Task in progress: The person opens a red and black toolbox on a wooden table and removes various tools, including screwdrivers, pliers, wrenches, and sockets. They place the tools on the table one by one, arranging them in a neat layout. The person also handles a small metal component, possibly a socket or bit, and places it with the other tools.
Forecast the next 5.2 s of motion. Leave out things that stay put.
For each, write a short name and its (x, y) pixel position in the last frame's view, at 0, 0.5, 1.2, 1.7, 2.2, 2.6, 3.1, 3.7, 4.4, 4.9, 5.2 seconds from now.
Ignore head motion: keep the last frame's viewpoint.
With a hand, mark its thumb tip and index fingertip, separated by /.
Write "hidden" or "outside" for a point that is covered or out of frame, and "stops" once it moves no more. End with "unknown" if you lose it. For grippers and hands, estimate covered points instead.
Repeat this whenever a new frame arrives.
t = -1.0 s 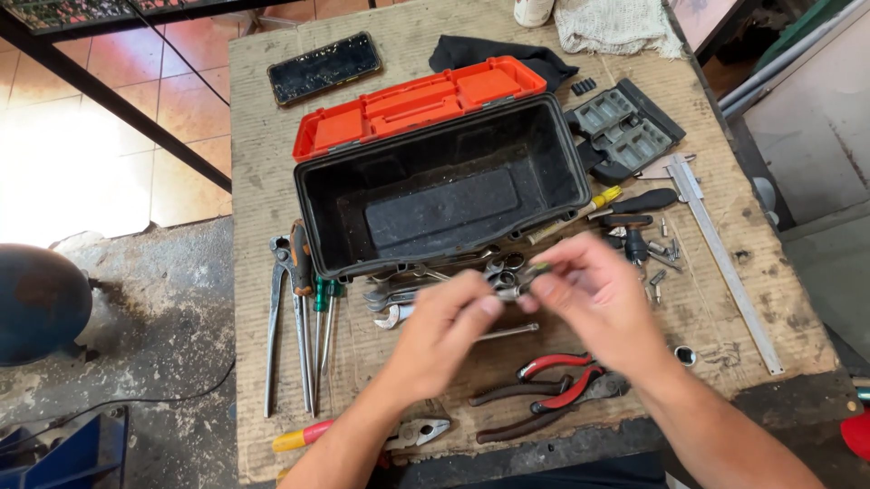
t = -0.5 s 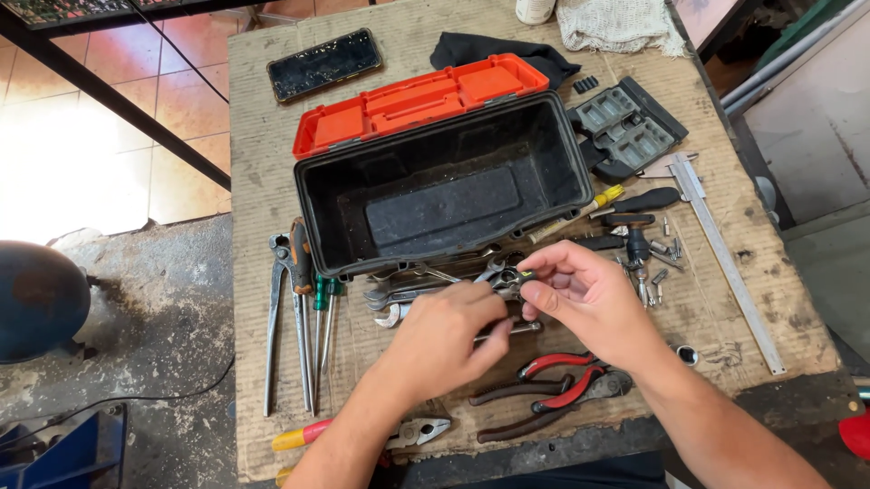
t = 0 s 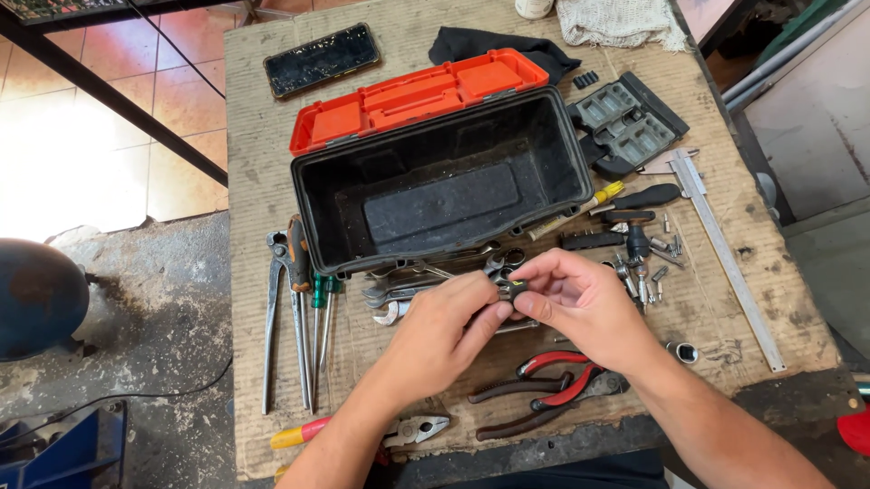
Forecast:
small black bit holder: (513, 291) (516, 300) (509, 316) (517, 305) (515, 299) (513, 304) (513, 303) (517, 302) (513, 291) (500, 300) (506, 294)
left hand: (506, 310)/(494, 318) (483, 320)/(477, 330) (500, 325)/(474, 339) (507, 308)/(500, 298) (505, 298)/(509, 286) (507, 298)/(511, 293) (507, 299)/(510, 295) (512, 300)/(514, 292) (508, 293)/(509, 287) (505, 306)/(507, 288) (506, 306)/(507, 297)
right hand: (520, 299)/(518, 275) (520, 311)/(516, 287) (516, 323)/(507, 307) (517, 315)/(516, 291) (528, 305)/(520, 279) (530, 305)/(518, 289) (525, 312)/(518, 287) (527, 309)/(523, 288) (517, 303)/(517, 274) (509, 306)/(505, 283) (522, 306)/(522, 305)

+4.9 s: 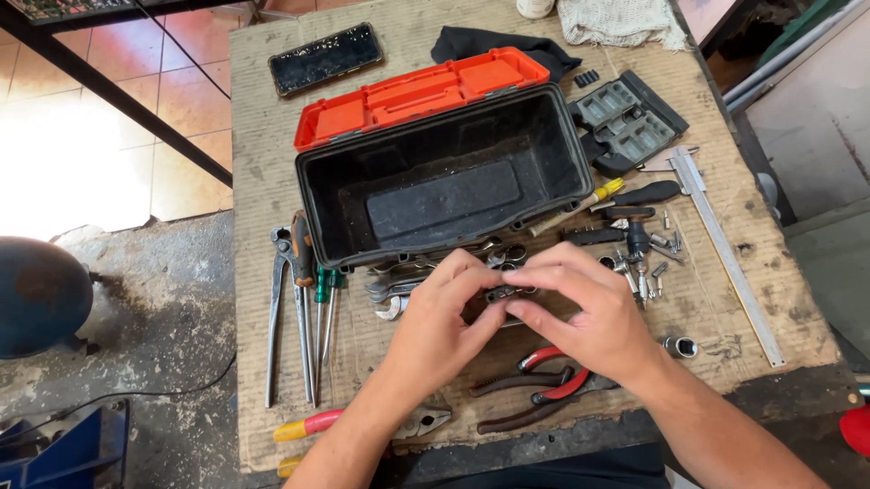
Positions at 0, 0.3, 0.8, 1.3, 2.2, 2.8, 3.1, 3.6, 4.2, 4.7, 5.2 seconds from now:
small black bit holder: (500, 293) (506, 287) (515, 309) (507, 298) (493, 288) (512, 290) (523, 302) (524, 308) (519, 297) (522, 317) (547, 346)
silver screwdriver bit: hidden hidden hidden hidden (534, 308) hidden hidden hidden hidden (562, 282) (562, 282)
silver screwdriver bit: hidden hidden hidden hidden hidden hidden hidden (545, 318) (550, 304) (555, 292) (555, 292)
left hand: (505, 300)/(507, 282) (506, 298)/(507, 290) (516, 314)/(513, 327) (511, 308)/(489, 316) (500, 298)/(501, 301) (520, 304)/(511, 305) (526, 313)/(508, 327) (512, 307)/(493, 323) (521, 311)/(506, 320) (527, 326)/(515, 339) (551, 337)/(525, 363)
right hand: (509, 299)/(505, 276) (522, 299)/(522, 299) (532, 322)/(554, 340) (511, 322)/(544, 335) (547, 307)/(568, 331) (540, 319)/(557, 296) (538, 317)/(565, 329) (564, 307)/(582, 329) (545, 334)/(554, 309) (568, 330)/(589, 357) (560, 346)/(590, 362)

